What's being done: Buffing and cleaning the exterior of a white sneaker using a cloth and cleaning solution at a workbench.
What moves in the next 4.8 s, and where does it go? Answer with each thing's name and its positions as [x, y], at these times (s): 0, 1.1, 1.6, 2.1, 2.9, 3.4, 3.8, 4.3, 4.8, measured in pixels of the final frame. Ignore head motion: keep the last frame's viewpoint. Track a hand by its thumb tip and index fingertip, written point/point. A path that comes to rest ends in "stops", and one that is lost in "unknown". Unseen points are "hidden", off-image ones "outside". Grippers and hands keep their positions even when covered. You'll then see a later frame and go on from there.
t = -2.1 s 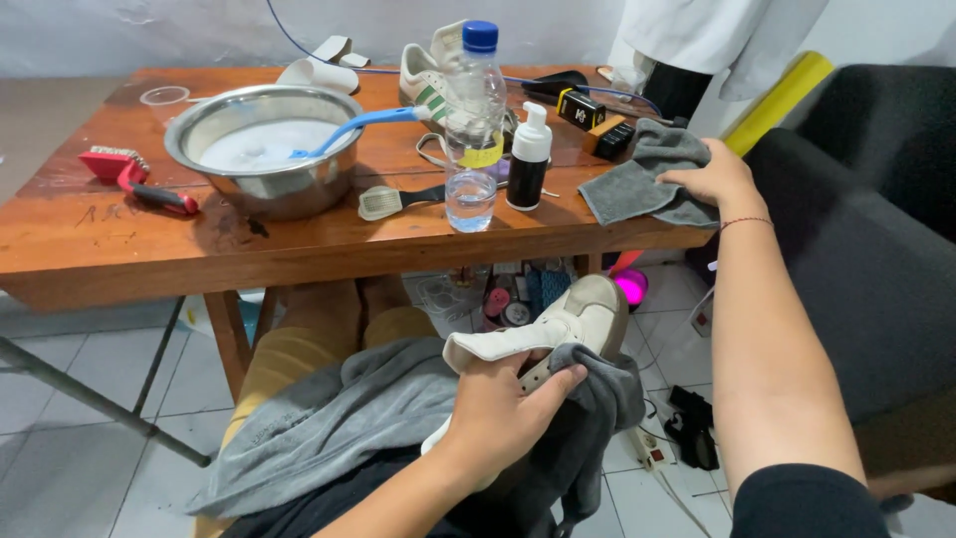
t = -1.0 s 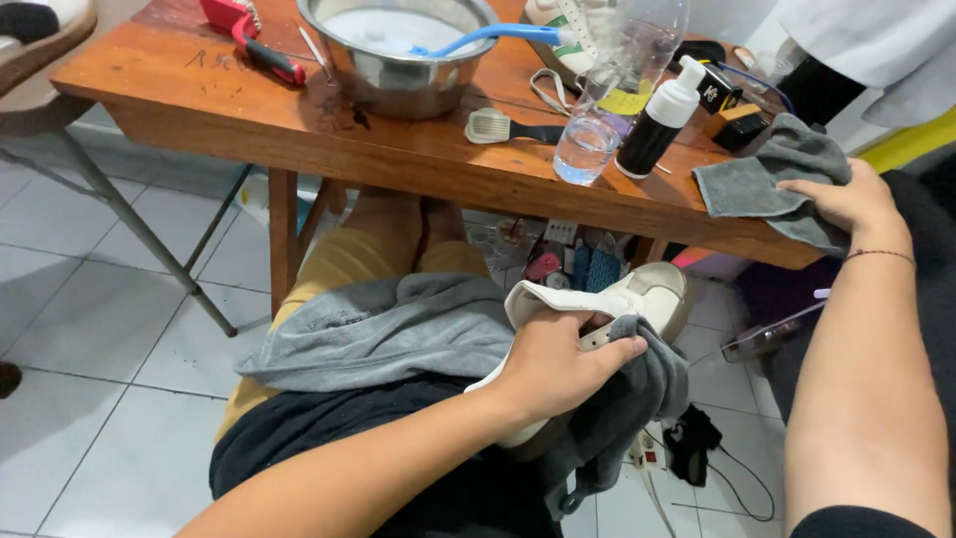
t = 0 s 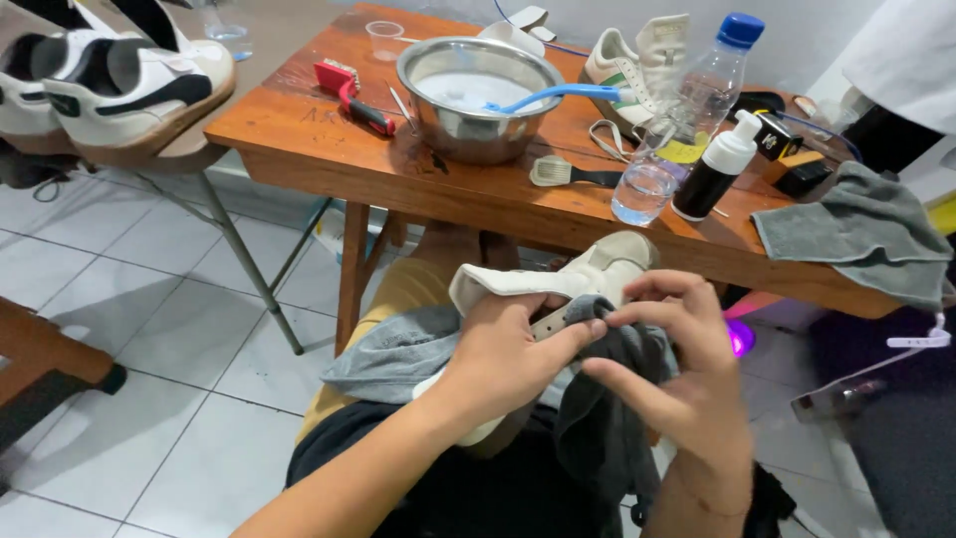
white sneaker with green stripes: [556, 299] [436, 362] [419, 358] [439, 352] [449, 359] [468, 359] [478, 356] stops
dark gray cleaning cloth: [612, 392] [503, 385] [498, 385] [513, 380] [520, 382] [547, 396] [562, 395] [536, 390] [537, 394]
left hand: [597, 325]/[590, 312] [423, 299]/[476, 315] [388, 369]/[429, 308] [444, 469]/[456, 338] [511, 487]/[492, 334] [460, 370]/[472, 340] [446, 363]/[472, 336] [450, 354]/[480, 333] [454, 359]/[480, 336]
right hand: [594, 356]/[616, 322] [479, 360]/[489, 353] [467, 350]/[481, 336] [482, 368]/[499, 344] [496, 369]/[491, 353] [523, 369]/[533, 343] [533, 371]/[539, 356] [514, 365]/[512, 350] [511, 378]/[509, 364]

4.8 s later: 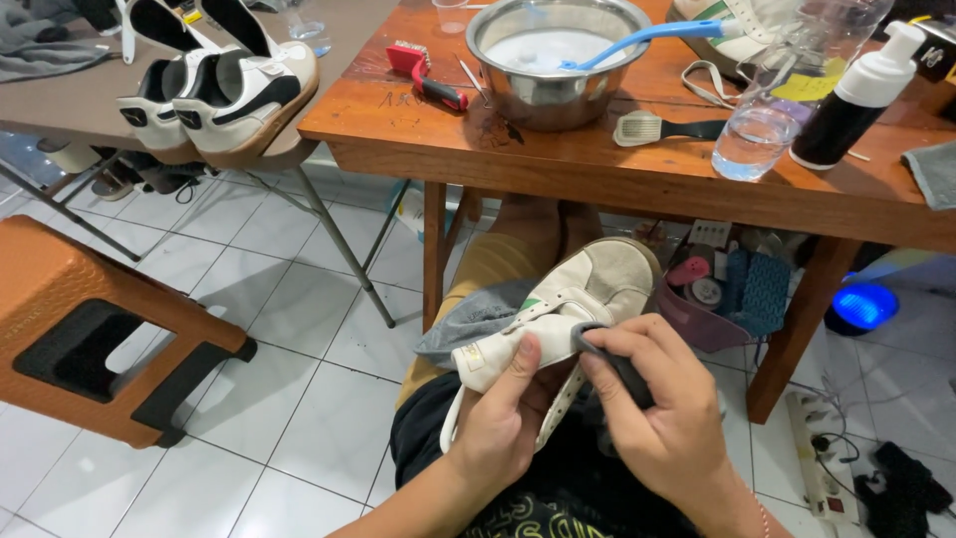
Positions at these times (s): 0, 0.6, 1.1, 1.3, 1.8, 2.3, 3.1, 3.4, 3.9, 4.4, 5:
dark gray cleaning cloth: [618, 374] [608, 370] [610, 361] [617, 378] [601, 395] [606, 389] [619, 387] [625, 372] [626, 382] stops
left hand: [530, 338]/[556, 313] [528, 322]/[557, 299] [522, 326]/[561, 301] [522, 328]/[562, 304] [515, 329]/[548, 304] [505, 339]/[551, 313] [525, 349]/[560, 317] [526, 346]/[559, 314] [519, 346]/[551, 318] [517, 336]/[551, 315] [526, 345]/[552, 317]
right hand: [591, 357]/[587, 343] [577, 344]/[576, 327] [586, 340]/[595, 320] [624, 326]/[631, 305] [590, 367]/[577, 344] [588, 368]/[579, 344] [594, 369]/[588, 344] [604, 356]/[599, 329] [593, 361]/[591, 338] stops

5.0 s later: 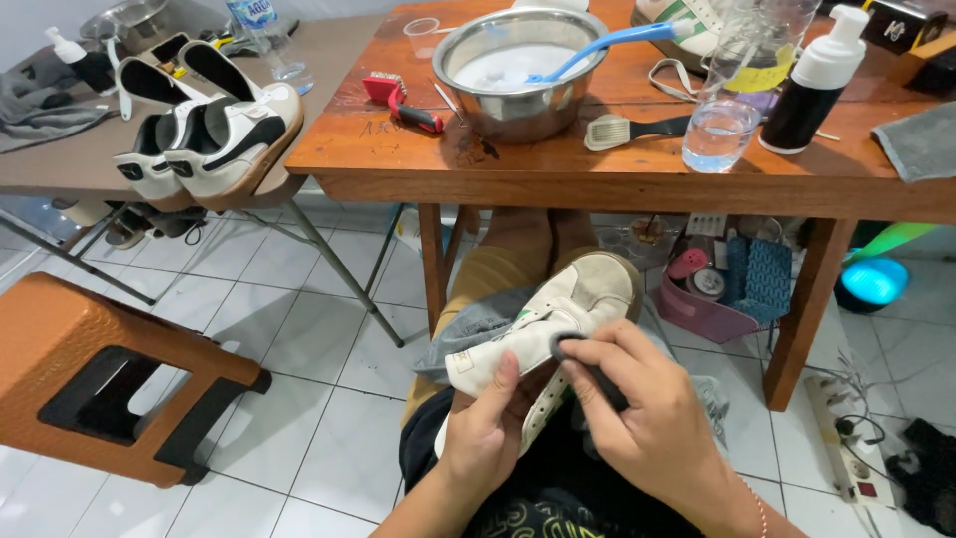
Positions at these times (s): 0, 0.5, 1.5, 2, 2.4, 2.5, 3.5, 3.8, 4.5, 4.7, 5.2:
dark gray cleaning cloth: [603, 386] [618, 389] [601, 389] [608, 405] [615, 404] [618, 410] [681, 359] [681, 376] [712, 358] [702, 323] [760, 262]
left hand: [507, 355]/[533, 325] [512, 360]/[535, 328] [509, 356]/[539, 324] [509, 356]/[541, 325] [511, 351]/[547, 323] [511, 349]/[550, 324] [498, 336]/[516, 328] [498, 334]/[514, 329] [507, 338]/[535, 320] [508, 337]/[540, 317] [504, 332]/[545, 315]
right hand: [569, 364]/[563, 349] [581, 359]/[574, 343] [571, 364]/[563, 353] [586, 357]/[574, 353] [612, 339]/[590, 329] [590, 355]/[597, 343] [740, 287]/[732, 282] [719, 297]/[720, 307] [784, 267]/[777, 246] [805, 209]/[763, 172] outside

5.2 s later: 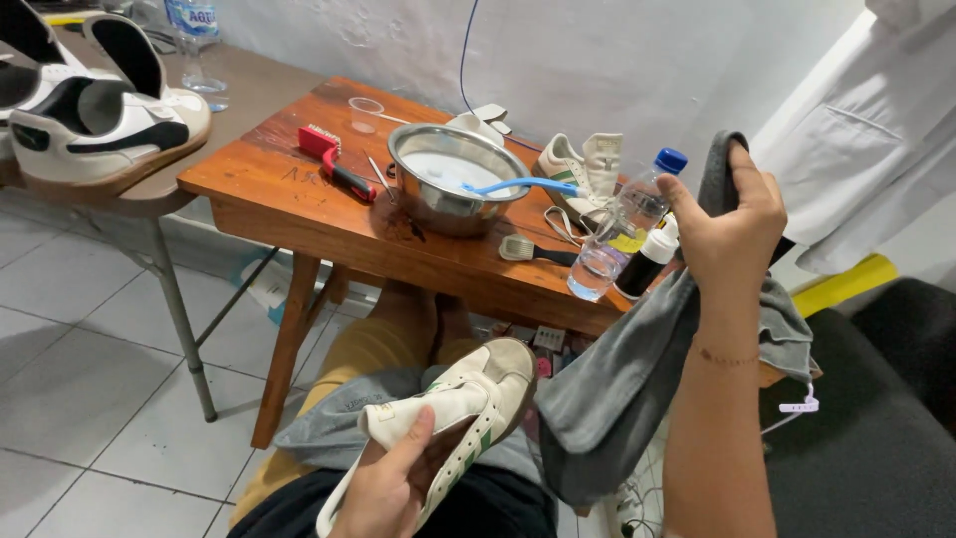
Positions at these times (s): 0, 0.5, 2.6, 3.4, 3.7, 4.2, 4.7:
white sneaker with green stripes: [448, 421] [446, 423] [458, 388] [458, 413] [453, 415] [445, 413] [449, 408]
dark gray cleaning cloth: [627, 374] [622, 314] [683, 350] [641, 322] [629, 316] [665, 322] [559, 449]
clear water bottle with blue cap and yellow label: [624, 227] [619, 231] [780, 283] [655, 222] [635, 226] stops
left hand: [427, 403]/[461, 393] [429, 402]/[472, 391] [416, 377]/[454, 393] [424, 394]/[457, 391] [424, 395]/[462, 388] [421, 392]/[454, 381] [410, 391]/[471, 389]
right hand: [662, 178]/[731, 143] [601, 194]/[676, 159] [835, 337]/[774, 360] [638, 186]/[700, 157] [616, 190]/[688, 157] [677, 183]/[763, 151] [542, 381]/[541, 339]

